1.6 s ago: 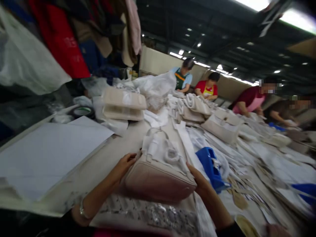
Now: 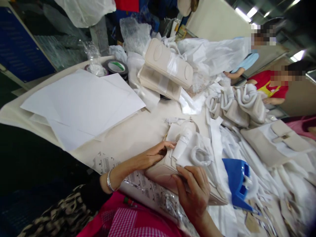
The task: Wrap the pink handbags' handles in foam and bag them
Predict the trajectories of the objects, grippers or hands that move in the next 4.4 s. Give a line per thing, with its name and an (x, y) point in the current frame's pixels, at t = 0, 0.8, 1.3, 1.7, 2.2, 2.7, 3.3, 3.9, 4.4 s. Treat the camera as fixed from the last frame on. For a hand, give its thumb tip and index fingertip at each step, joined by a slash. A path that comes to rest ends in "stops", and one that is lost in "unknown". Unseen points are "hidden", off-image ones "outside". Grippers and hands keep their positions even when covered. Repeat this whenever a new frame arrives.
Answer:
pale pink handbag: (184, 166) (202, 172) (199, 171) (201, 170) (182, 161) (192, 166) (198, 174) (190, 170) (186, 166)
left hand: (167, 158)/(175, 150) (178, 172)/(178, 153) (179, 175)/(178, 156) (174, 168)/(169, 151) (178, 162)/(169, 149) (172, 160)/(164, 146) (175, 168)/(168, 156) (175, 157)/(166, 152) (174, 150)/(167, 145)
right hand: (178, 175)/(177, 170) (192, 164)/(185, 159) (188, 161)/(182, 165) (198, 198)/(195, 181) (235, 195)/(229, 189) (215, 185)/(210, 178) (230, 198)/(223, 181) (212, 180)/(210, 172) (205, 172)/(203, 164)

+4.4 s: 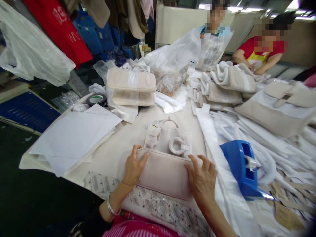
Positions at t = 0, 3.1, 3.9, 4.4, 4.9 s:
thin white foam-wrapped strap: hidden hidden hidden (268, 168) (224, 168)
left hand: (149, 153)/(143, 150) (172, 127)/(174, 128) (163, 160)/(166, 151) (163, 161)/(169, 155) (165, 169)/(168, 163)
right hand: (187, 165)/(185, 158) (180, 210)/(180, 189) (227, 157)/(223, 157) (277, 148)/(278, 148) (257, 195)/(250, 185)

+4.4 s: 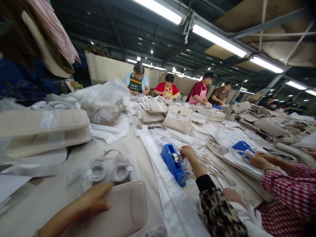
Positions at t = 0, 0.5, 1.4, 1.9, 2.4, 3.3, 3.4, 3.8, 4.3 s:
pale pink handbag: (113, 199) (109, 206) (114, 207) hidden hidden (110, 211) (109, 211) (106, 213) (112, 203)
thin white foam-wrapped strap: (182, 157) (157, 172) (160, 186) (129, 184) (130, 185) (121, 188) (121, 188) hidden hidden
left hand: (106, 202)/(115, 189) (107, 210)/(112, 199) (107, 213)/(114, 199) unknown
right hand: (179, 143)/(181, 142) (174, 180)/(172, 175) (173, 190)/(171, 184) (147, 183)/(144, 178) (141, 186)/(141, 183) (132, 186)/(137, 178) (131, 187)/(134, 180) (114, 198)/(106, 198) (121, 181)/(113, 184)

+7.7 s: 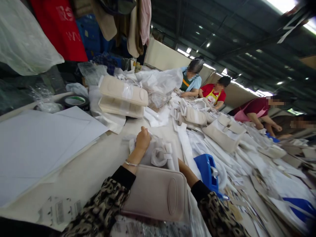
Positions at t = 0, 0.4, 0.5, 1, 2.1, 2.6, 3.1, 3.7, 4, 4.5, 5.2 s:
translucent white foam strip: hidden hidden outside outside (155, 158) (152, 180) (152, 184) (154, 194) (153, 199) (151, 209) (147, 227)
left hand: (146, 130)/(146, 131) (147, 130)/(146, 130) (148, 131)/(147, 130) (153, 129)/(153, 128) (158, 137)/(159, 142) (158, 143)/(160, 144) (159, 144)/(160, 145) (154, 181)/(162, 173) (156, 184)/(162, 171) (155, 193)/(162, 179) (152, 203)/(160, 185)

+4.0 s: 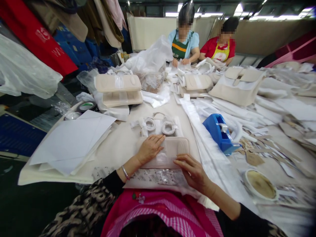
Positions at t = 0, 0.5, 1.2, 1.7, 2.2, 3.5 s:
pale pink handbag: (164, 147) (164, 148) (162, 150) (159, 149) (155, 149) (158, 149)
translucent white foam strip: (162, 158) (162, 164) (159, 173) (160, 161) (157, 150) (159, 154)
left hand: (163, 148)/(166, 137) (163, 153)/(166, 143) (162, 160)/(165, 147) (157, 158)/(163, 149) (155, 158)/(155, 140) (154, 160)/(157, 142)
right hand: (181, 170)/(172, 165) (186, 193)/(177, 185) (157, 210)/(155, 204) (157, 152)/(156, 156) (158, 139)/(159, 142) (161, 145)/(159, 149)

